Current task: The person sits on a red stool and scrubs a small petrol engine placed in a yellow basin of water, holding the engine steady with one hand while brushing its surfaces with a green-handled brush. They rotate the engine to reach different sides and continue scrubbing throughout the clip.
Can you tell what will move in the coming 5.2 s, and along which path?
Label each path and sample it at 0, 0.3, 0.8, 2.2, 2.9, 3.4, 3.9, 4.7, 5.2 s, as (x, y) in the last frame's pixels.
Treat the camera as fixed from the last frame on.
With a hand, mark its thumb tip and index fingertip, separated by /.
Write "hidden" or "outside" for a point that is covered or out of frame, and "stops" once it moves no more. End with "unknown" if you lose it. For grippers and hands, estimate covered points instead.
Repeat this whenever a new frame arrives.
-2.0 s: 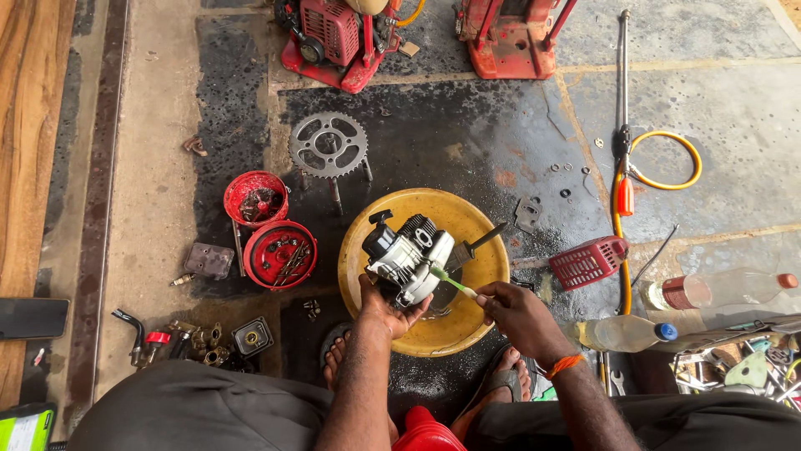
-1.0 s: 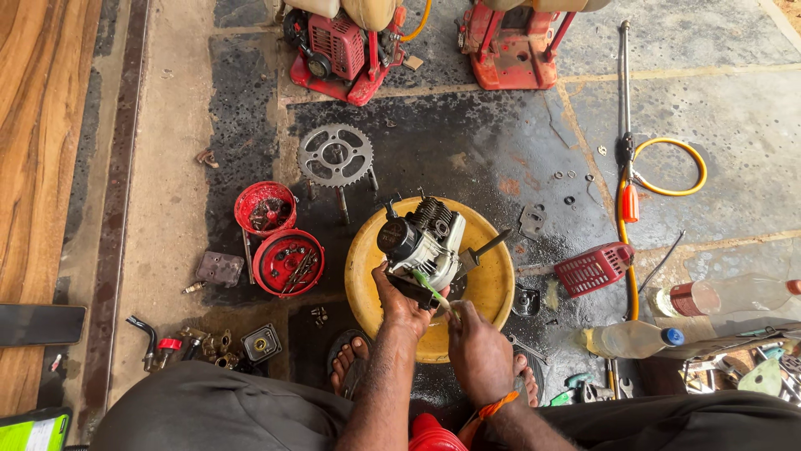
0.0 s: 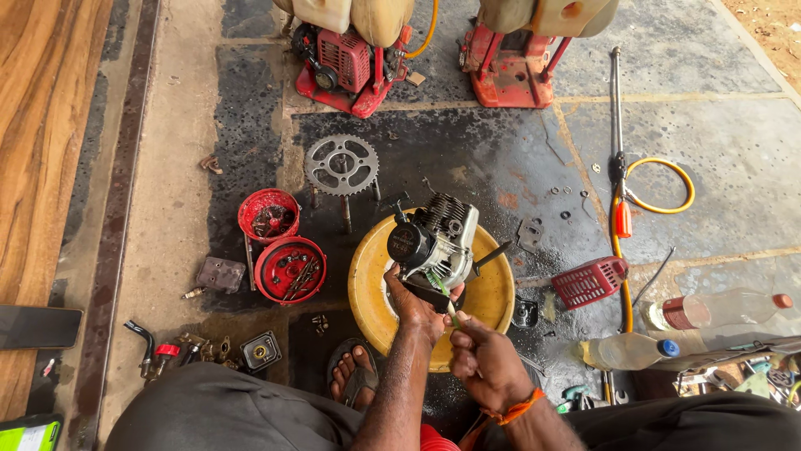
small petrol engine: (434, 246) (441, 242) (443, 245) (431, 276) (433, 293) (441, 286) (450, 296) (446, 296) (443, 299)
green-handled toothbrush: (448, 304) (452, 295) (450, 311) (471, 315) (459, 316) (480, 300) (485, 310) (452, 314) (457, 323)
left hand: (390, 256)/(427, 245) (392, 248)/(418, 241) (393, 248)/(424, 242) (432, 269)/(410, 242) (442, 269)/(434, 249) (450, 257)/(412, 249) (454, 272)/(440, 253) (449, 288)/(423, 256) (443, 292)/(425, 265)
right hand: (463, 316)/(452, 324) (463, 327)/(470, 311) (464, 312)/(450, 322) (482, 318)/(485, 320) (471, 323)/(470, 322) (494, 316)/(492, 312) (496, 322)/(493, 320) (460, 342)/(461, 332) (462, 337)/(469, 344)

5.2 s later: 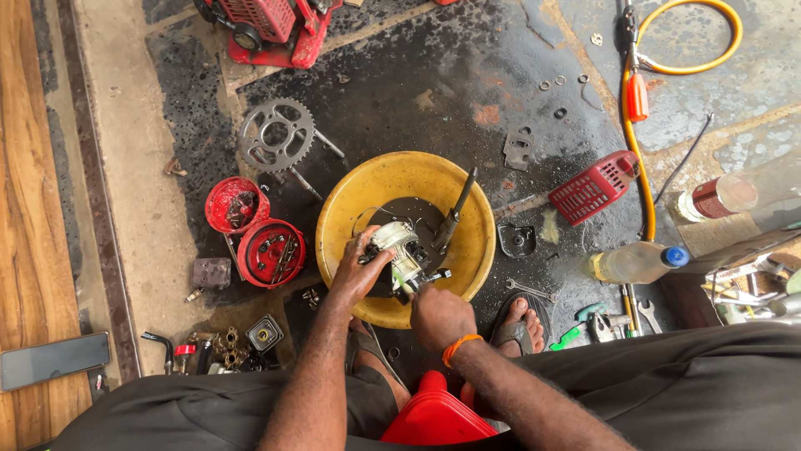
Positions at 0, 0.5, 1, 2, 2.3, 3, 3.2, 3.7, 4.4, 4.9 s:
small petrol engine: (398, 257) (394, 250) (407, 244) (397, 243) (385, 249) (397, 257) (396, 253) (377, 241) stops
green-handled toothbrush: (411, 281) (392, 280) (412, 270) (404, 272) (438, 258) (434, 245) (432, 248) (440, 257) (398, 260) (387, 263)
left hand: (392, 251)/(374, 225) (377, 248)/(365, 228) (398, 244)/(378, 221) (385, 234)/(371, 218) (365, 240)/(354, 222) (393, 253)/(368, 222) (398, 242)/(370, 221) (362, 221)/(370, 259) (359, 226)/(362, 246) (358, 228)/(364, 247)
right hand: (416, 296)/(429, 299) (403, 303)/(411, 303) (407, 271)/(417, 286) (410, 270)/(417, 285) (449, 261)/(461, 271) (443, 251)/(445, 249) (445, 248)/(446, 245) (456, 261)/(460, 257) (407, 264)/(411, 262) (398, 281)/(402, 276)

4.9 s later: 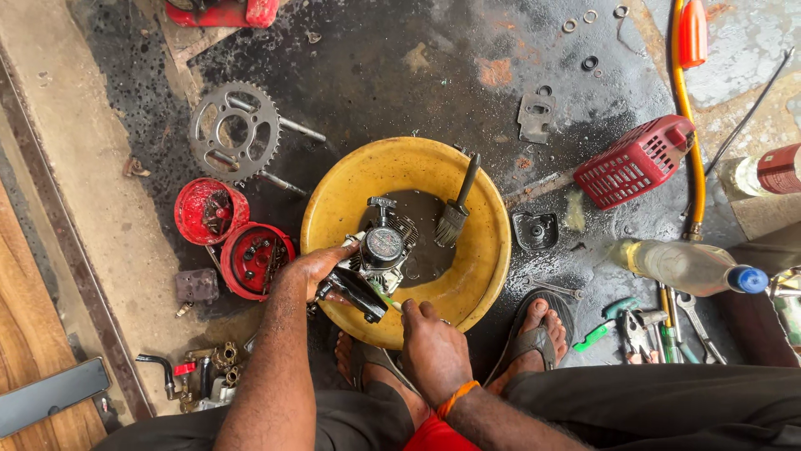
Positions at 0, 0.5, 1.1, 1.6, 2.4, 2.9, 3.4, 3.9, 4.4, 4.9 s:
small petrol engine: (374, 259) (376, 259) (404, 260) (349, 245) (301, 317) (290, 305) (310, 302) (311, 295) (320, 299) (326, 308)
green-handled toothbrush: (390, 302) (386, 294) (424, 300) (420, 279) (409, 328) (407, 315) (416, 317) (414, 309) (425, 310) (433, 322)
left hand: (354, 242)/(363, 260) (355, 245)/(365, 258) (372, 243)/(363, 247) (318, 259)/(277, 253) (274, 343)/(255, 323) (261, 337)/(252, 318) (285, 333)/(271, 318) (283, 323)/(270, 307) (292, 318)/(271, 305) (295, 322)/(272, 306)
right hand: (406, 324)/(409, 315) (402, 332)/(400, 307) (428, 299)/(432, 302) (447, 291)/(449, 302) (426, 334)/(411, 325) (432, 326)/(422, 326) (440, 324)/(432, 322) (435, 320)/(433, 325) (442, 312)/(438, 316) (446, 317)/(443, 318)

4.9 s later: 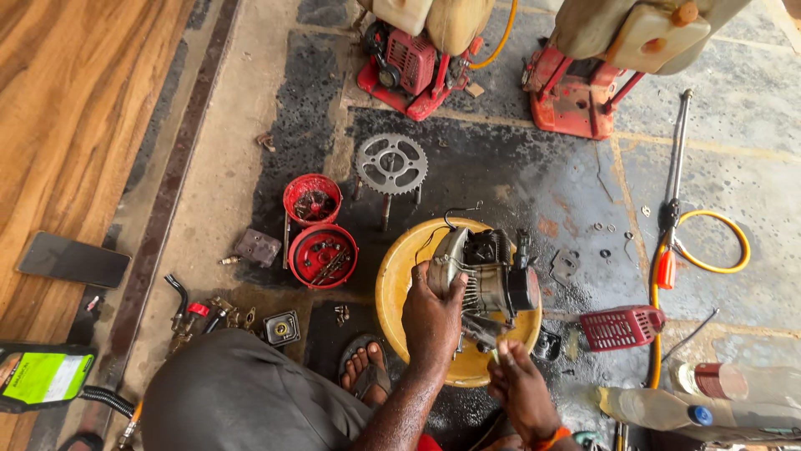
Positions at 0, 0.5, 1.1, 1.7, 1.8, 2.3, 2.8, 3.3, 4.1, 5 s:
small petrol engine: (483, 276) (477, 268) (486, 274) (486, 267) (486, 265) (485, 273) (452, 256) (460, 281) (456, 304) (458, 294)
green-handled toothbrush: (492, 346) (490, 329) (491, 333) (505, 340) (499, 330) (510, 329) (520, 328) (496, 337) (487, 311) (471, 312)
left hand: (464, 273)/(430, 262) (460, 270)/(426, 261) (469, 275)/(438, 264) (469, 270)/(435, 257) (469, 267)/(434, 253) (470, 269)/(438, 241) (443, 257)/(415, 229) (445, 284)/(421, 259) (450, 301)/(427, 278) (452, 299)/(427, 274)
right hand: (506, 345)/(500, 346) (506, 338)/(501, 342) (505, 343)/(499, 349) (517, 333)/(506, 340) (510, 334)/(499, 335) (507, 338)/(514, 338) (527, 344)/(530, 350) (505, 354)/(501, 353) (491, 327)/(494, 336) (479, 319)/(477, 337)

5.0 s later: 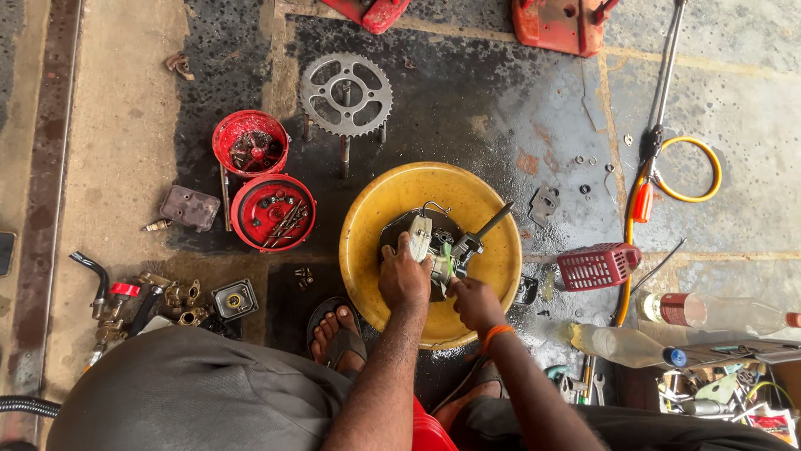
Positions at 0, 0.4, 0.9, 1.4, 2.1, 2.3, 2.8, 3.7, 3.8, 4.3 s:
small petrol engine: (436, 252) (437, 250) (434, 253) (433, 256) (435, 254) (434, 255) (439, 257) (444, 253) (464, 260) (449, 270)
green-handled toothbrush: (449, 268) (457, 266) (455, 294) (477, 276) (476, 287) (467, 280) (469, 295) (488, 325) hidden hidden
left hand: (429, 258)/(399, 231) (432, 258)/(401, 232) (439, 251)/(395, 235) (435, 253)/(396, 233) (435, 252)/(399, 231) (437, 254)/(400, 232) (443, 255)/(402, 232) (419, 246)/(443, 241) (431, 256)/(463, 252) (398, 240)/(405, 251)
right hand: (458, 276)/(456, 293) (470, 280)/(463, 291) (461, 301)/(467, 304) (485, 292)/(491, 296) (479, 298)/(486, 301) (473, 300)/(480, 303) (473, 310)/(481, 311) (497, 264)/(470, 260) (522, 262)/(477, 253) (488, 275)/(477, 254)

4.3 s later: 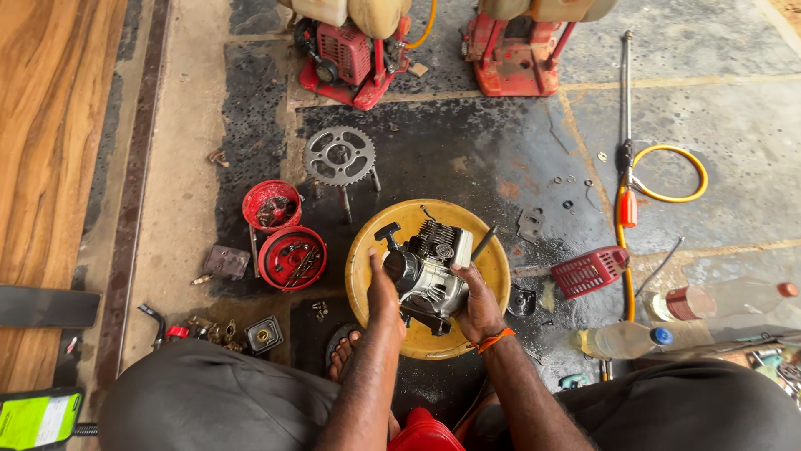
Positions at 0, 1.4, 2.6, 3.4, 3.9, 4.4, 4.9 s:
small petrol engine: (427, 271) (413, 254) (416, 259) (424, 260) (427, 260) (431, 262) (416, 257)
green-handled toothbrush: hidden (465, 276) (450, 279) (455, 283) (459, 286) (449, 298) (486, 281)
left hand: (377, 248)/(393, 265) (388, 247)/(381, 265) (394, 248)/(386, 256) (404, 247)/(392, 257) (411, 249)/(400, 259) (411, 250)/(400, 259) (396, 251)/(391, 261)
right hand: (456, 268)/(450, 256) (470, 289)/(478, 289) (460, 288)/(457, 299) (454, 295)/(462, 301) (457, 296)/(464, 307) (458, 294)/(453, 309) (482, 284)/(487, 295)

